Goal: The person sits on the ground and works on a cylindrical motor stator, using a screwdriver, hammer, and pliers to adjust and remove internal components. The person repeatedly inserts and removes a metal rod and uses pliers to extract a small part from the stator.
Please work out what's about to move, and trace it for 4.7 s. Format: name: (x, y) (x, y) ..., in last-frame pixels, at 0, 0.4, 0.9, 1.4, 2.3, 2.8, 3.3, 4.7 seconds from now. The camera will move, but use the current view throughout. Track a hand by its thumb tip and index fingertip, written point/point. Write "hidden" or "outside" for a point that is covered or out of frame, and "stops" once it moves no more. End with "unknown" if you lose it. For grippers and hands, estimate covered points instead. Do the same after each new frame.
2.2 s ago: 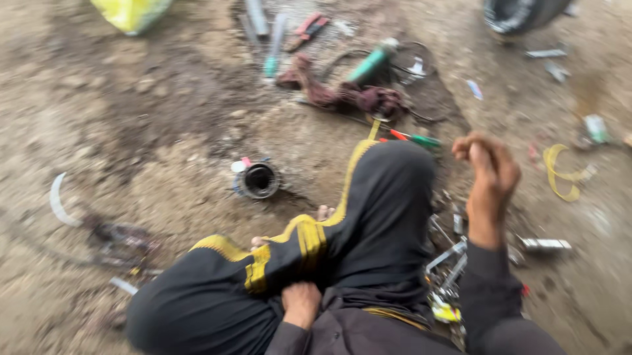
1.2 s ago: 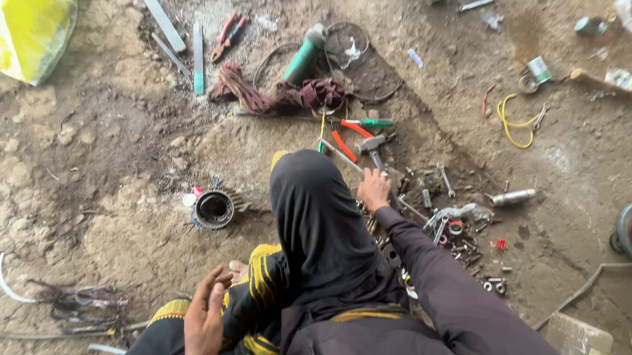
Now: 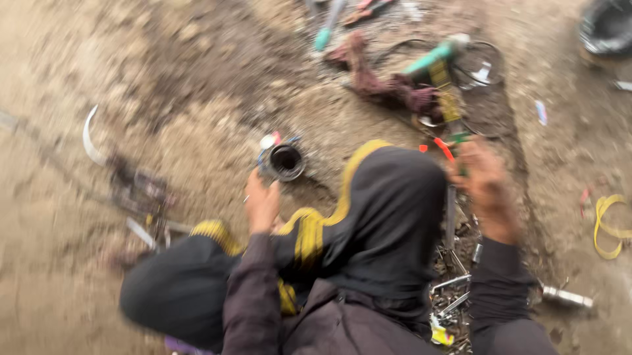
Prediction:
cylindrical finned motor stator: (285, 161) (294, 155) (291, 157) (291, 160) (291, 160) (292, 161) (295, 163) (254, 153)
yellow-shaft screwdriver with green handle: (450, 113) (331, 162) (322, 175) (322, 187) (324, 187) (321, 193) (320, 207) (302, 200)
left hand: (278, 183)/(261, 169) (289, 176)/(279, 170) (271, 175)/(272, 170) (277, 173)/(269, 171) (278, 175)/(272, 171) (279, 175)/(271, 173) (277, 176)/(272, 173) (228, 149)/(211, 151)
right hand: (457, 154)/(451, 149) (325, 174)/(329, 167) (307, 185)/(304, 176) (308, 201)/(304, 188) (317, 203)/(311, 190) (315, 217)/(307, 194) (318, 227)/(317, 209) (302, 213)/(303, 206)

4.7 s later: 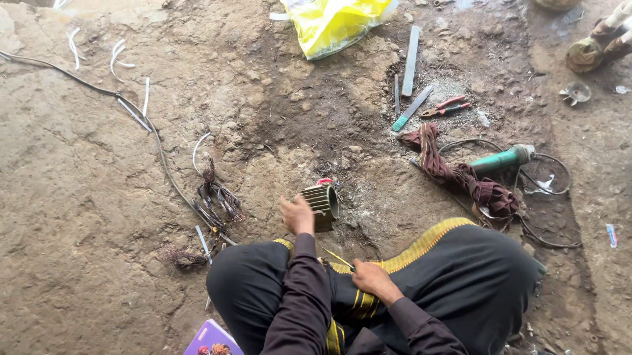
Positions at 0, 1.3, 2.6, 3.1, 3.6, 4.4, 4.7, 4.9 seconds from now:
cylindrical finned motor stator: (321, 204) (334, 207) stops
yellow-shaft screwdriver with green handle: (345, 262) (375, 223) (398, 206) (398, 200) (406, 198) (396, 200) (398, 201) (402, 196)
left hand: (306, 195)/(290, 192) (331, 212)/(318, 212) (329, 209)/(312, 202) (330, 203)/(311, 198) (325, 213)/(320, 210) (329, 213)/(314, 207) (336, 218)/(309, 205) (332, 215)/(312, 197)
right hand: (354, 271)/(356, 265) (377, 242)/(375, 232) (409, 236)/(392, 214) (417, 211)/(389, 207) (423, 228)/(398, 212) (406, 225)/(389, 206) (408, 226)/(391, 206) (410, 224)/(395, 203)

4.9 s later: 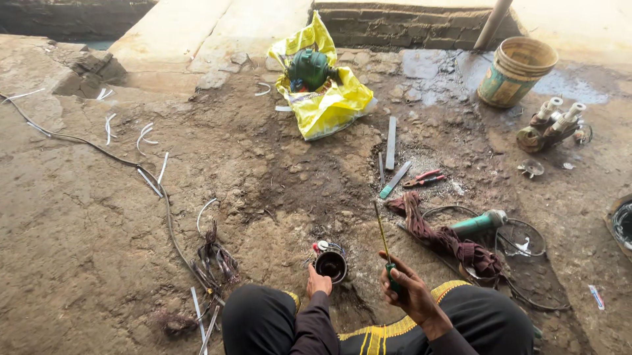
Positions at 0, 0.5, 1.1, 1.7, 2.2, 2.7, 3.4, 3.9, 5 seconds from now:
yellow-shaft screwdriver with green handle: (385, 247) (365, 255) (365, 305) (354, 299) (356, 298) (354, 304) (345, 305) (345, 291) (349, 288)
left hand: (325, 273)/(307, 255) (325, 265)/(329, 241) (323, 271)/(329, 249) (326, 263)/(325, 241) (324, 269)/(324, 243) (324, 275)/(323, 253) (321, 275)/(317, 262) (321, 260)/(319, 254) (315, 267)/(306, 273)
right hand: (393, 270)/(379, 254) (373, 271)/(362, 259) (373, 316)/(374, 305) (356, 309)/(359, 299) (359, 309)/(359, 298) (360, 323)/(358, 312) (350, 326)/(352, 311) (349, 303)/(350, 300) (357, 295)/(358, 291)

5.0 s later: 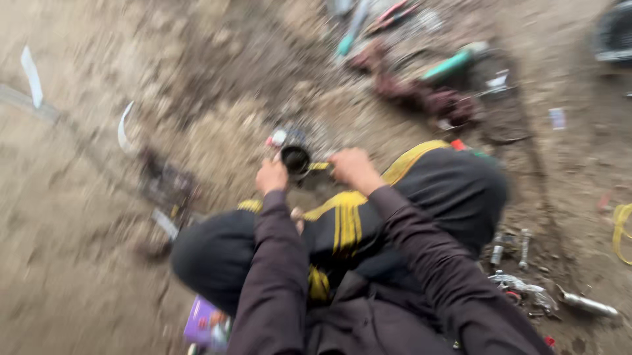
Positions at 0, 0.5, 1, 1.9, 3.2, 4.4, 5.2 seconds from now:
cylindrical finned motor stator: (294, 157) (293, 157) (296, 159) (302, 171) (300, 151) stops
yellow-shaft screwdriver with green handle: (322, 166) (310, 163) (297, 154) hidden (309, 176) (302, 187) (307, 181)
left hand: (279, 151)/(272, 159) (275, 142)/(260, 138) (274, 146)/(262, 141) (274, 150)/(264, 140) (271, 142)/(260, 130) (294, 190)/(306, 193) (308, 185)/(317, 187)
right hand: (331, 171)/(331, 166) (320, 166)/(318, 160) (290, 150)/(306, 150) (251, 139)/(263, 135) (313, 176)/(310, 190) (403, 185)/(397, 178) (459, 214)/(474, 214)

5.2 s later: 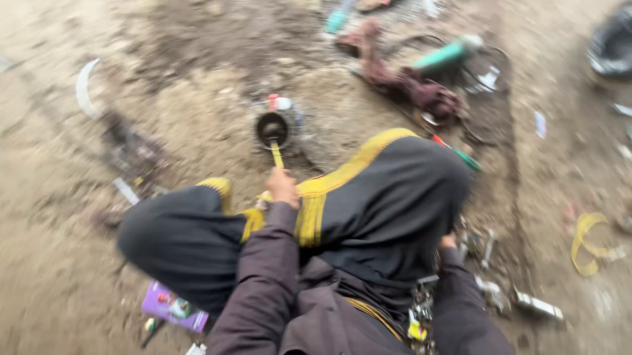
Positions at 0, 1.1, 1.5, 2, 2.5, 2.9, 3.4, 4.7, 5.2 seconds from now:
metal hammer with gray handle: hidden (306, 120) (283, 135) (287, 120) (287, 124) (285, 133) (277, 138) (275, 147) (283, 150)
right hand: (427, 210)/(441, 211) (318, 154)/(321, 155) (291, 160)/(300, 156) (293, 153)/(299, 142) (296, 156)/(303, 143) (296, 158)/(301, 147) (286, 162)/(295, 144) (270, 170)/(278, 174) (269, 165)/(278, 172)

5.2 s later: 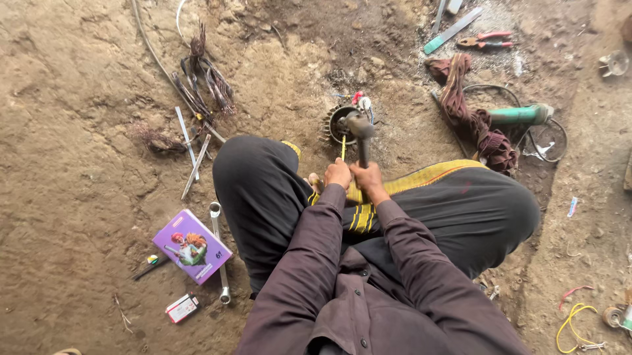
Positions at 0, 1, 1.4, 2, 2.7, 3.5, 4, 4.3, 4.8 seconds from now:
metal hammer with gray handle: (362, 144) (358, 141) (356, 146) (355, 142) (353, 149) (350, 149) (354, 144) (360, 138) (356, 138)
left hand: (337, 156)/(347, 174) (337, 154)/(342, 170) (336, 155)/(337, 169) (338, 157)/(332, 169) (338, 160)/(339, 173) stops
right hand: (343, 153)/(348, 163) (345, 155)/(349, 165) (341, 159)/(348, 170) (348, 159)/(349, 165) (355, 153)/(348, 167) (352, 155)/(349, 169) (354, 155)/(350, 167) (361, 152)/(357, 164) (357, 144)/(353, 155)

